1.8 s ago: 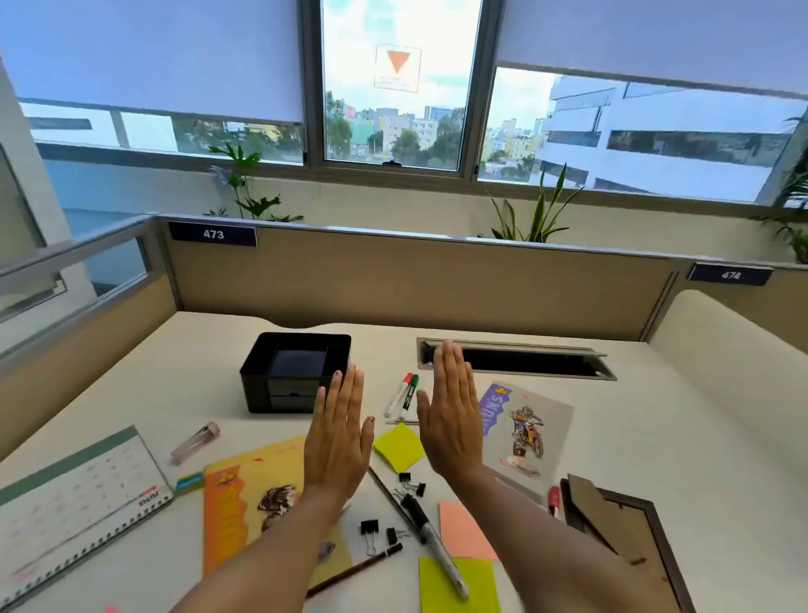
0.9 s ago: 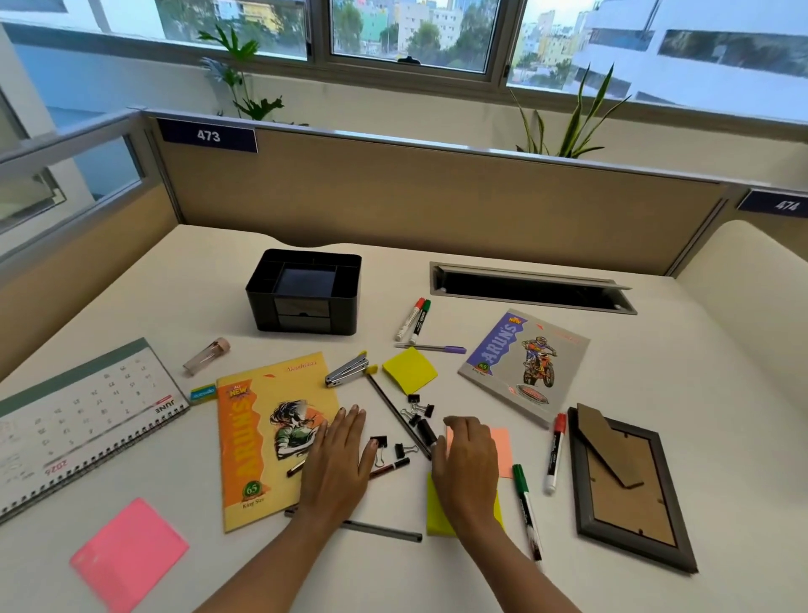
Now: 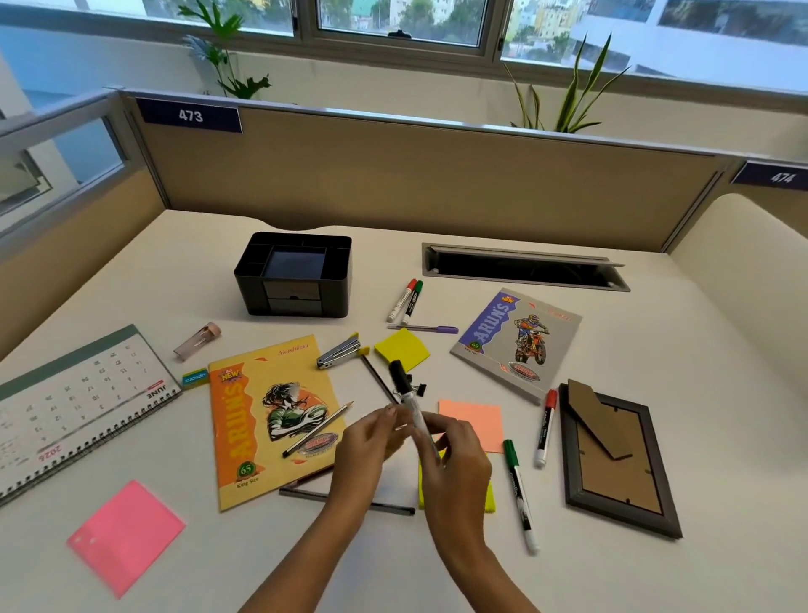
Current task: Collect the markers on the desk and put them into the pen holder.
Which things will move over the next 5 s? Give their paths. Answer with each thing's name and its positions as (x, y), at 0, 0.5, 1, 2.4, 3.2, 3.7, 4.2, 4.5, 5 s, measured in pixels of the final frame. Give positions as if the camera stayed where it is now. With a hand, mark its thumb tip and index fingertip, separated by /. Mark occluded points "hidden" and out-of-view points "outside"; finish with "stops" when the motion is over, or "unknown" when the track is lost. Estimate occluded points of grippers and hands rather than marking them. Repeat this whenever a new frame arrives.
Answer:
black-capped marker: (410, 401) (398, 425) (407, 432) (459, 465) (415, 451) (392, 451) (395, 457) (400, 446) (285, 359)
green-capped marker: (519, 493) (520, 484) (520, 478) (429, 455) (411, 444) (398, 424) (400, 444) (397, 439) (341, 392)
red-capped marker: (545, 427) (545, 427) (545, 427) (549, 421) (428, 415) (394, 435) (384, 445) (379, 432) (328, 387)
left hand: (392, 410)/(410, 407) (394, 421)/(402, 415) (398, 427)/(402, 420) (421, 442)/(426, 436) (403, 435)/(411, 432) (399, 429)/(410, 431) (399, 442)/(403, 433) (393, 434)/(398, 423) (350, 395)/(353, 385)
right hand: (416, 429)/(420, 418) (485, 450)/(485, 433) (522, 502)/(529, 487) (537, 444)/(552, 448) (432, 458)/(441, 460) (397, 477)/(414, 476) (407, 470)/(423, 471) (439, 423)/(448, 419) (430, 326)/(435, 325)

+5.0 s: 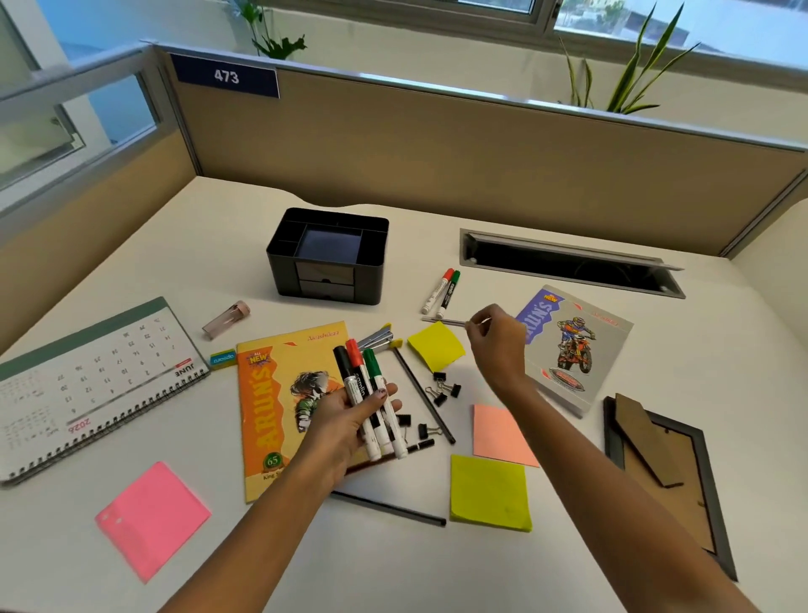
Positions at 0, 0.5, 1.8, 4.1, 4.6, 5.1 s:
black-capped marker: (356, 399) (319, 352) (294, 346) hidden hidden hidden
green-capped marker: (384, 401) (344, 359) (319, 353) hidden hidden hidden
red-capped marker: (369, 392) (331, 346) (302, 308) hidden hidden hidden
green-capped marker: (448, 292) (446, 287) (304, 339) hidden hidden hidden
left hand: (384, 393)/(387, 383) (344, 352)/(353, 348) (325, 343)/(331, 344) unknown
right hand: (469, 323)/(474, 323) (440, 303)/(455, 304) (333, 342)/(336, 345) (269, 317)/(274, 320) (277, 321)/(289, 327) (282, 262)/(292, 275)

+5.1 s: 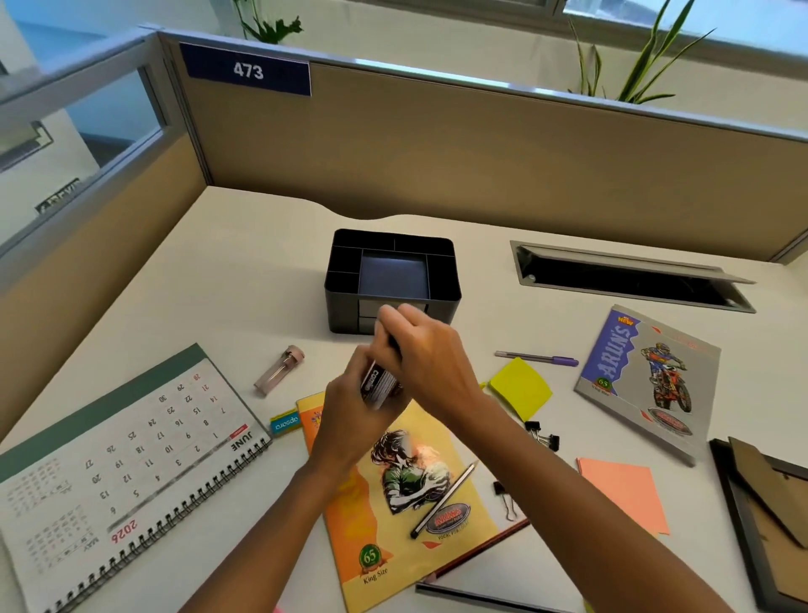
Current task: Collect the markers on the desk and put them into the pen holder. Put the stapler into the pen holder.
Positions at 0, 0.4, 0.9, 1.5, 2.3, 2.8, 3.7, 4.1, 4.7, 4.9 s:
left hand: (411, 385)/(395, 352) (392, 367)/(369, 330) (360, 330)/(344, 299) (385, 383)/(374, 355) (382, 380)/(374, 356) (382, 381)/(374, 357) (373, 374)/(374, 357) (408, 434)/(402, 401) (408, 450)/(399, 415) (408, 447)/(400, 415)
right hand: (378, 321)/(385, 332) (348, 297)/(356, 297) (384, 219)/(392, 236) (369, 176)/(374, 189) (327, 224)/(330, 222) (326, 241)/(329, 242) (423, 297)/(416, 291) (486, 422)/(461, 371) (470, 401)/(463, 381) (473, 414)/(474, 390)

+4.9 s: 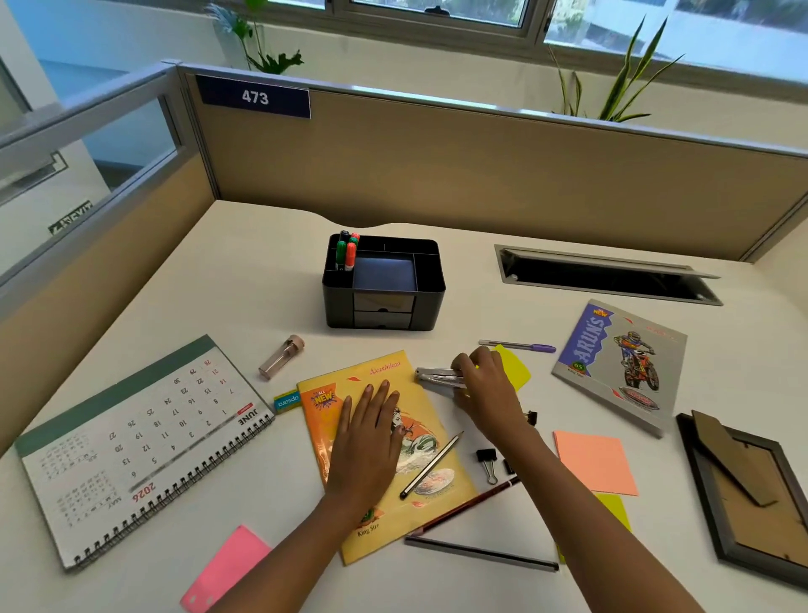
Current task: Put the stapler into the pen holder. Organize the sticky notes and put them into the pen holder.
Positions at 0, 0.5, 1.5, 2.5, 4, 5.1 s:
silver and yellow stapler: (442, 378) (458, 375) (419, 355) (421, 258) stops
small yellow sticky note pad: (513, 368) (513, 368) (513, 368) (513, 368) (513, 368) (512, 409)
left hand: (399, 421)/(392, 396) (399, 421)/(394, 398) (404, 353)/(427, 364) (401, 379)/(391, 351) (399, 375)/(391, 350) (501, 400)/(495, 394)
right hand: (459, 395)/(459, 372) (460, 364)/(469, 360) (428, 349)/(411, 327) (439, 265)/(419, 255) (482, 326)/(484, 309) (538, 409)/(541, 400)

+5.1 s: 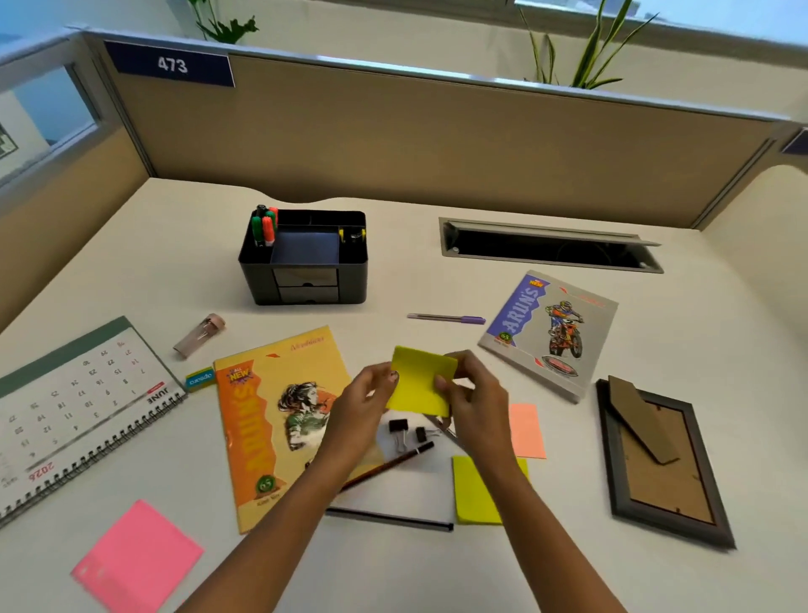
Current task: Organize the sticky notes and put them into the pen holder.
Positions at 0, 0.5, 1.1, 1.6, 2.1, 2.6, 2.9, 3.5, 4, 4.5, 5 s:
small yellow sticky note pad: (420, 380) (434, 446) (441, 464) (448, 429) (433, 419) (435, 422) (428, 449) (415, 429) (410, 434) (439, 445) (446, 456)
orange sticky note pad: (525, 430) (525, 430) (511, 431) (493, 416) (475, 430) (475, 425) (463, 454) (454, 438) (453, 441) (481, 456) (485, 464)
large yellow sticky note pad: (480, 492) (480, 492) (480, 492) (480, 492) (480, 492) (480, 492) (480, 492) (480, 492) (498, 483) (498, 449) hidden
left hand: (399, 371)/(401, 366) (419, 427)/(429, 435) (421, 445)/(432, 446) (419, 417)/(433, 403) (412, 412)/(392, 388) (411, 418)/(402, 390) (410, 450)/(404, 428) (401, 437)/(396, 415) (396, 441)/(390, 417) (418, 448)/(407, 423) (423, 460)/(414, 433)
right hand: (439, 379)/(439, 370) (500, 408)/(496, 390) (529, 429)/(533, 411) (480, 442)/(482, 440) (432, 471)/(440, 430) (457, 424)/(460, 419) (445, 461)/(450, 443) (482, 454)/(494, 414) (525, 475)/(516, 463) (500, 430)/(484, 429) (459, 460)/(466, 448)

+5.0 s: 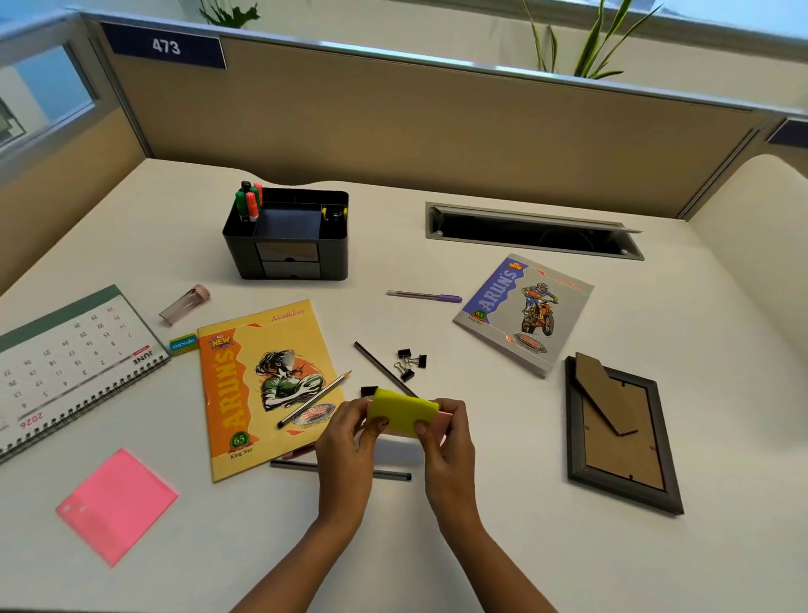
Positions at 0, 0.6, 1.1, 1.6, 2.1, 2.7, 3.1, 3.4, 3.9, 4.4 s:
small yellow sticky note pad: (403, 413) (381, 409) (185, 428) (23, 525) (22, 515) (132, 442) (151, 428) (160, 436) (130, 468) (141, 455)
orange sticky note pad: (441, 422) (421, 414) (238, 410) (82, 485) (83, 477) (177, 415) (202, 414) (214, 421) (185, 460) (196, 445)
pink sticky note pad: (117, 506) (117, 506) (117, 506) (143, 505) (153, 500) (224, 393) (238, 410) hidden hidden hidden
left hand: (385, 419)/(378, 395) (361, 414)/(358, 394) (187, 449)/(176, 432) (29, 548)/(17, 537) (32, 534)/(22, 521) (133, 459)/(136, 441) (150, 446)/(145, 430) (148, 449)/(136, 435) (128, 482)/(126, 464) (131, 467)/(124, 456)
right hand: (418, 420)/(425, 409) (413, 407)/(417, 393) (281, 425)/(272, 399) (144, 514)/(181, 458) (178, 471)/(173, 476) (188, 459)/(187, 446) (245, 413)/(247, 408) (209, 429)/(210, 409) (159, 473)/(158, 459) (179, 456)/(175, 445)

